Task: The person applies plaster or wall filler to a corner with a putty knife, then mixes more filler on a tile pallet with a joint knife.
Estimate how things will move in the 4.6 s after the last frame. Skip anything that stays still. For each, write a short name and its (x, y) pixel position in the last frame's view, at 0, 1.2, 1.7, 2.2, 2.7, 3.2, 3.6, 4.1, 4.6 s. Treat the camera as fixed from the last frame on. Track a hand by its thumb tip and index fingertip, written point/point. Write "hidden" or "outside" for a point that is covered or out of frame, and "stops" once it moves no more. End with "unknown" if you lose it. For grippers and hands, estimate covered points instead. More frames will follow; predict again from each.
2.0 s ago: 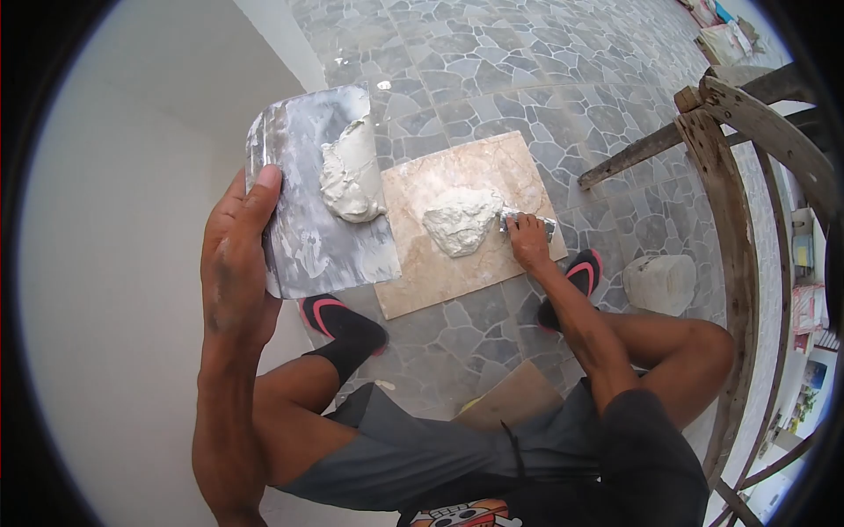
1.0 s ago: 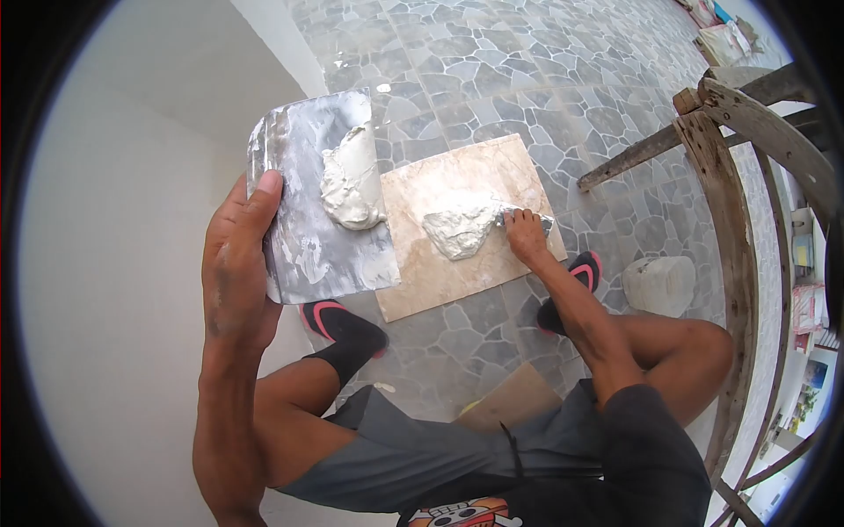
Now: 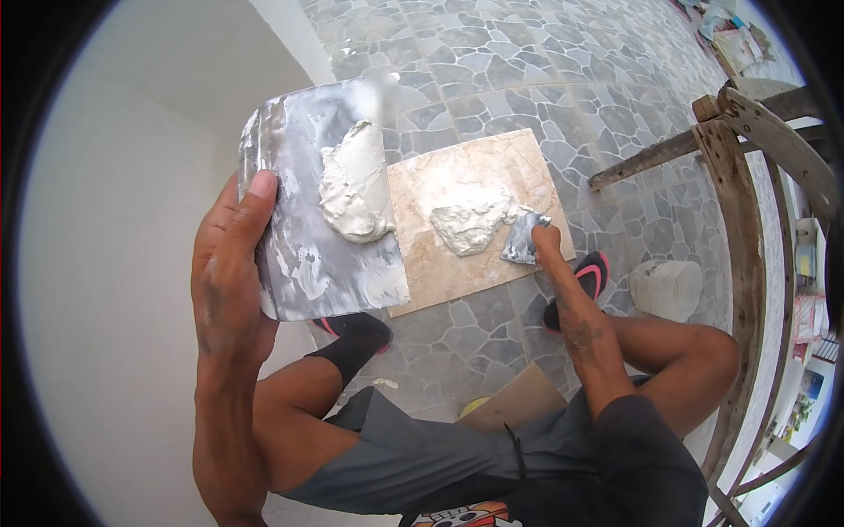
wide silver plaster scraper: (320, 199) (321, 200) (343, 192) (359, 187) (346, 233) (372, 206) (364, 193) (407, 236) (395, 224)
small dark putty knife: (525, 238) (514, 228) (520, 180) (522, 162) (406, 201) (514, 158) (574, 168) (537, 200) (521, 246)
left hand: (263, 172)/(296, 155) (260, 170)/(299, 156) (289, 165)/(330, 152) (305, 169)/(345, 163) (289, 183)/(353, 161) (301, 181)/(363, 156) (291, 175)/(351, 144) (350, 184)/(406, 171) (343, 190)/(389, 171)
right hand: (534, 230)/(535, 231) (521, 222)/(519, 213) (537, 177)/(528, 163) (536, 196)/(537, 161) (472, 237)/(420, 227) (539, 188)/(504, 174) (626, 148)/(593, 115) (589, 100)/(518, 97) (520, 192)/(497, 189)

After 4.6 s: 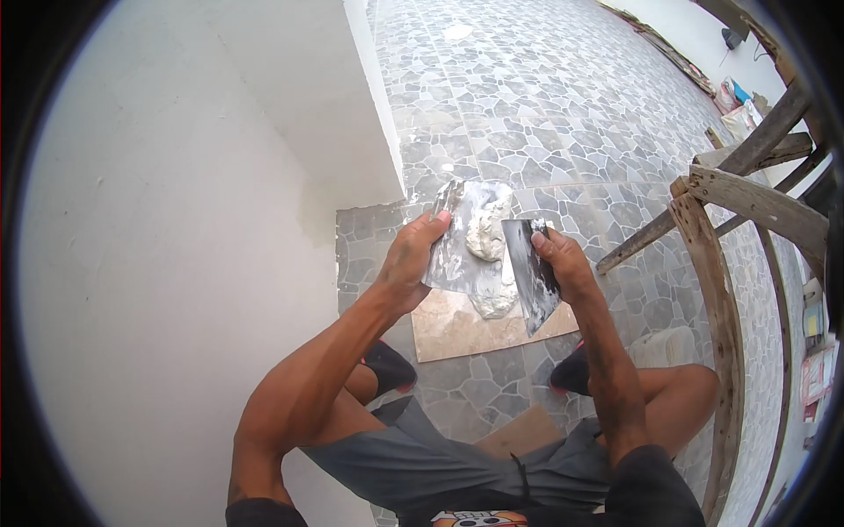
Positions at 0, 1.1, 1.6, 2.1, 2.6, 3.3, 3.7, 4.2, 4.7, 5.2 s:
wide silver plaster scraper: (467, 238) (423, 210) (424, 216) (426, 214) (424, 215) (421, 216) (417, 215) (419, 214) (425, 215) (448, 219)
small dark putty knife: (533, 273) (546, 251) (553, 268) (515, 320) (517, 319) (517, 344) (488, 332) (489, 317) (506, 283) (516, 200)
left hand: (447, 212)/(466, 213) (398, 189)/(417, 187) (404, 193)/(415, 192) (405, 188)/(420, 194) (397, 187)/(415, 189) (395, 189)/(411, 186) (391, 187)/(411, 188) (392, 187)/(411, 190) (399, 190)/(417, 192) (422, 201)/(449, 200)
right hand: (533, 237)/(520, 239) (562, 242)/(553, 231) (560, 273)/(558, 264) (511, 334)/(504, 319) (508, 333)/(503, 317) (523, 338)/(522, 339) (497, 327)/(497, 330) (499, 316)/(497, 312) (519, 282)/(518, 271) (527, 225)/(521, 190)

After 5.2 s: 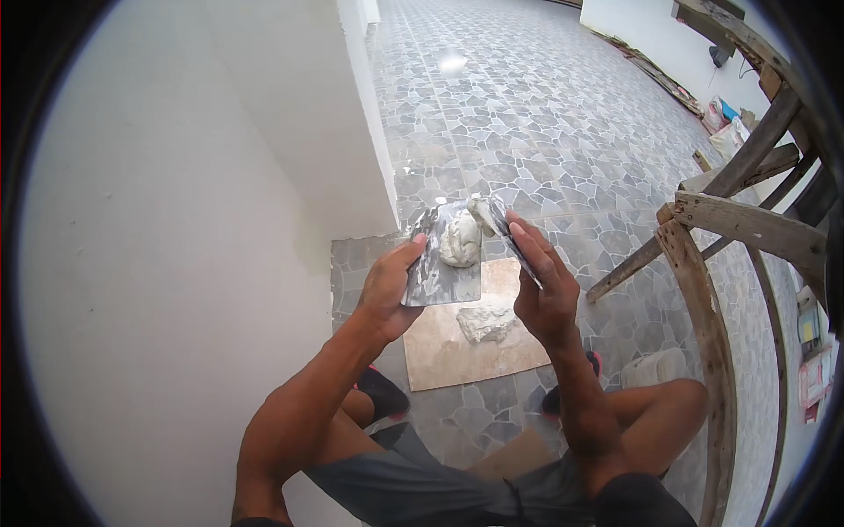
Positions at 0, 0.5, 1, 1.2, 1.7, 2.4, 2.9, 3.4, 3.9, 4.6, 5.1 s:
wide silver plaster scraper: (443, 254) (447, 262) (428, 254) (436, 263) (448, 281) (410, 258) (432, 262) (425, 263) (416, 262) stops
small dark putty knife: (508, 237) (502, 248) (532, 257) (526, 248) (510, 285) (531, 287) (533, 277) (512, 281) (467, 273) (436, 284) (449, 276)
left hand: (419, 237)/(444, 236) (423, 242)/(449, 244) (405, 230)/(435, 233) (417, 233)/(447, 243) (422, 250)/(453, 260) (376, 243)/(401, 246) (398, 248)/(421, 252) (391, 244)/(406, 259) (382, 243)/(411, 243) (383, 255)/(409, 250) (385, 256)/(404, 254)
right hand: (518, 260)/(513, 228) (515, 272)/(496, 250) (559, 229)/(541, 229) (547, 206)/(522, 211) (520, 245)/(496, 250) (551, 268)/(543, 255) (551, 275)/(547, 261) (530, 292)/(518, 269) (500, 290)/(471, 275) (474, 281)/(449, 281) (465, 254)/(446, 256)

